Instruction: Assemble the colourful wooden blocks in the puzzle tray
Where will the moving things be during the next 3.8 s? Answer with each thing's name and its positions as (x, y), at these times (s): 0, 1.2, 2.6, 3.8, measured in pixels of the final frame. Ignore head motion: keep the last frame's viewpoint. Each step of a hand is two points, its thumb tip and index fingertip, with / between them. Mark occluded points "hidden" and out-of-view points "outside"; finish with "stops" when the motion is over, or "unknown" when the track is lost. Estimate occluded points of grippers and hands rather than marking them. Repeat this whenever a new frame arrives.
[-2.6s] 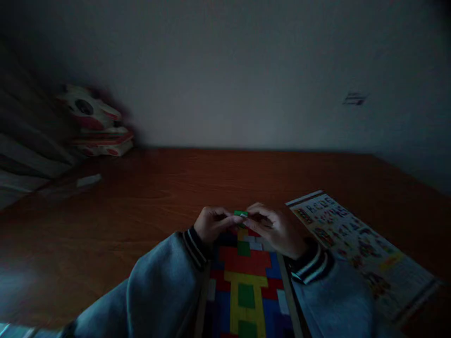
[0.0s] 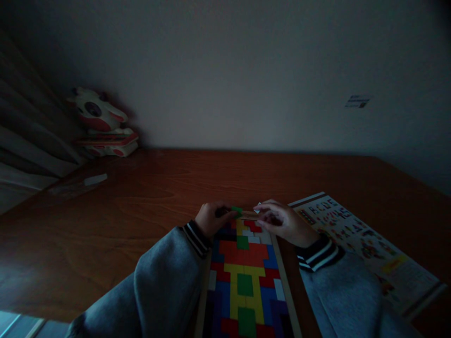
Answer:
right hand: (259, 224)/(254, 212) (256, 225)/(254, 224) (251, 219)/(240, 210) (252, 235)/(259, 228)

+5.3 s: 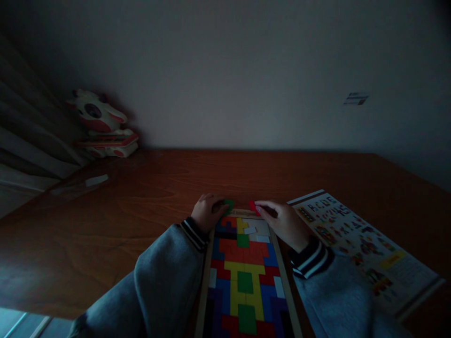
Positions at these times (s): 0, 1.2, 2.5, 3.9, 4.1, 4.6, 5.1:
green square block: (243, 240) (243, 240) (243, 242) (218, 195) (211, 198) hidden hidden
white wooden block: (252, 232) (264, 206) stops
yellow T-shaped block: (241, 225) (245, 227) (251, 226) (266, 196) (264, 201) (260, 201) (260, 201)
dark purple block: hidden hidden hidden (229, 224) (229, 224) (236, 225) (243, 226)
left hand: (228, 205)/(226, 200) (240, 230)/(249, 227) (242, 240)/(249, 231) (218, 193)/(215, 190) (209, 193)/(208, 193) (227, 212)/(230, 207) (229, 222)/(232, 213)
right hand: (258, 208)/(254, 206) (264, 203)/(266, 205) (266, 205)/(264, 203) (272, 197)/(272, 198) (270, 201)/(269, 202) (241, 235)/(231, 225) (245, 233)/(242, 221)

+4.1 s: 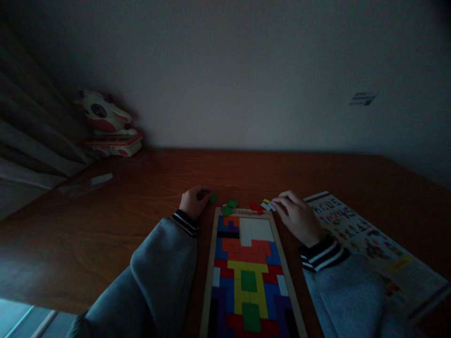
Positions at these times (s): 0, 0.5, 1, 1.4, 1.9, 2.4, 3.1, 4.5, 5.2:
green square block: (226, 210) (226, 210) (226, 210) (226, 210) (226, 210) (226, 210) (227, 208) (228, 220) (247, 220)
orange U-shaped block: (231, 222) (229, 221) (240, 222) (242, 221) (246, 221) (217, 194) (207, 195) stops
light blue L-shaped block: (226, 227) (226, 227) (226, 227) (226, 227) (226, 227) (226, 227) (235, 222) (261, 195) (256, 195)
dark purple block: (231, 224) (238, 226) (245, 227) (247, 222) (258, 205) hidden hidden (256, 202) (256, 202)
left hand: (212, 193)/(211, 193) (230, 213)/(233, 207) (232, 222)/(234, 214) (235, 224)/(237, 216) (242, 225)/(242, 220) (214, 194)/(215, 193) (230, 213)/(231, 204) (227, 224)/(231, 216) (241, 231)/(244, 218)
right hand: (273, 202)/(271, 203) (243, 235)/(234, 225) (247, 233)/(245, 221) (249, 227)/(244, 226) (260, 206)/(254, 205) (242, 222)/(233, 217) (239, 230)/(239, 220) (270, 196)/(269, 200) (249, 216)/(246, 215)

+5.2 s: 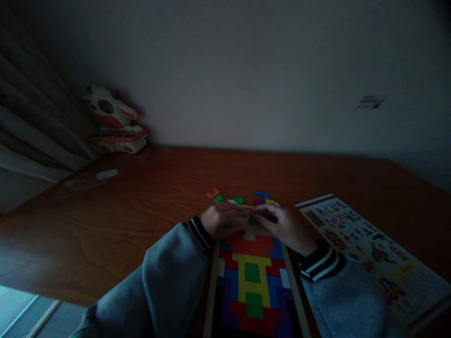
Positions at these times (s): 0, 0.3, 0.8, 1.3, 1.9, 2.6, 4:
green square block: (253, 220) (257, 220) (254, 227) (250, 233) stops
left hand: (246, 230)/(250, 218) (244, 243)/(253, 235) (242, 240)/(250, 238) (241, 235)/(247, 234) (241, 234)/(245, 234) (242, 235)/(241, 238) (215, 203)/(224, 196)
right hand: (255, 216)/(251, 214) (258, 215)/(255, 216) (255, 223)/(251, 225) (252, 226)/(250, 226) (250, 228)/(251, 228) (263, 210)/(257, 206) (274, 206)/(270, 204)

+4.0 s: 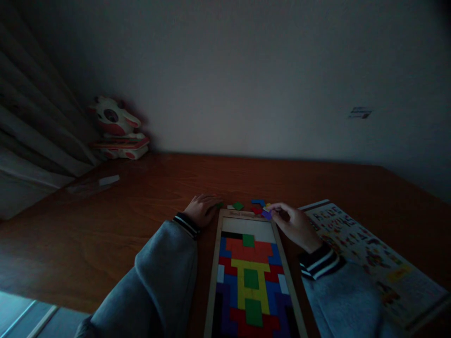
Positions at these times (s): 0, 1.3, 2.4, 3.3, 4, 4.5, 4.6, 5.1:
red zigzag block: (256, 210) (257, 227) (259, 235) stops
light blue L-shaped block: (259, 202) (259, 202) (259, 202) (257, 205) (270, 198) (274, 198) (274, 199) (274, 210)
left hand: (215, 208)/(223, 201) (231, 220)/(238, 218) (230, 221)/(237, 219) (253, 258)/(259, 245) (251, 258)/(259, 245) (251, 256)/(258, 245) (252, 257)/(258, 245) (217, 204)/(218, 196)
right hand: (272, 212)/(268, 210) (262, 224)/(258, 226) (262, 219)/(262, 225) (262, 210)/(257, 206) (274, 201)/(271, 194) (279, 203)/(275, 199) (278, 205)/(273, 199) (271, 213)/(265, 210)

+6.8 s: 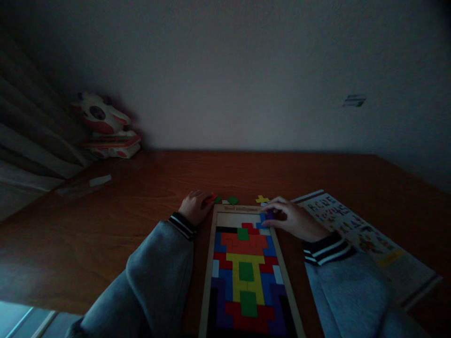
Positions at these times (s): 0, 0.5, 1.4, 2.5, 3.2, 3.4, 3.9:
orange U-shaped block: (211, 199) (210, 199) (211, 198) (220, 207) (232, 209) (233, 213) (237, 215)
light blue L-shaped block: (263, 219) (259, 220) (265, 222) (265, 221) (262, 219) (263, 212) (274, 204)
dark purple block: (270, 215) (273, 206) hidden hidden hidden hidden hidden
left hand: (213, 201)/(213, 196) (213, 202)/(213, 197) (213, 200)/(213, 197) (225, 207)/(229, 205) (226, 211)/(232, 211) (227, 211)/(232, 212) (231, 215)/(234, 214)
right hand: (263, 222)/(261, 213) (271, 208)/(268, 205) (262, 219)/(257, 207) (262, 223)/(260, 211) (261, 224)/(259, 217) (265, 209)/(261, 213) (277, 196)/(278, 199)

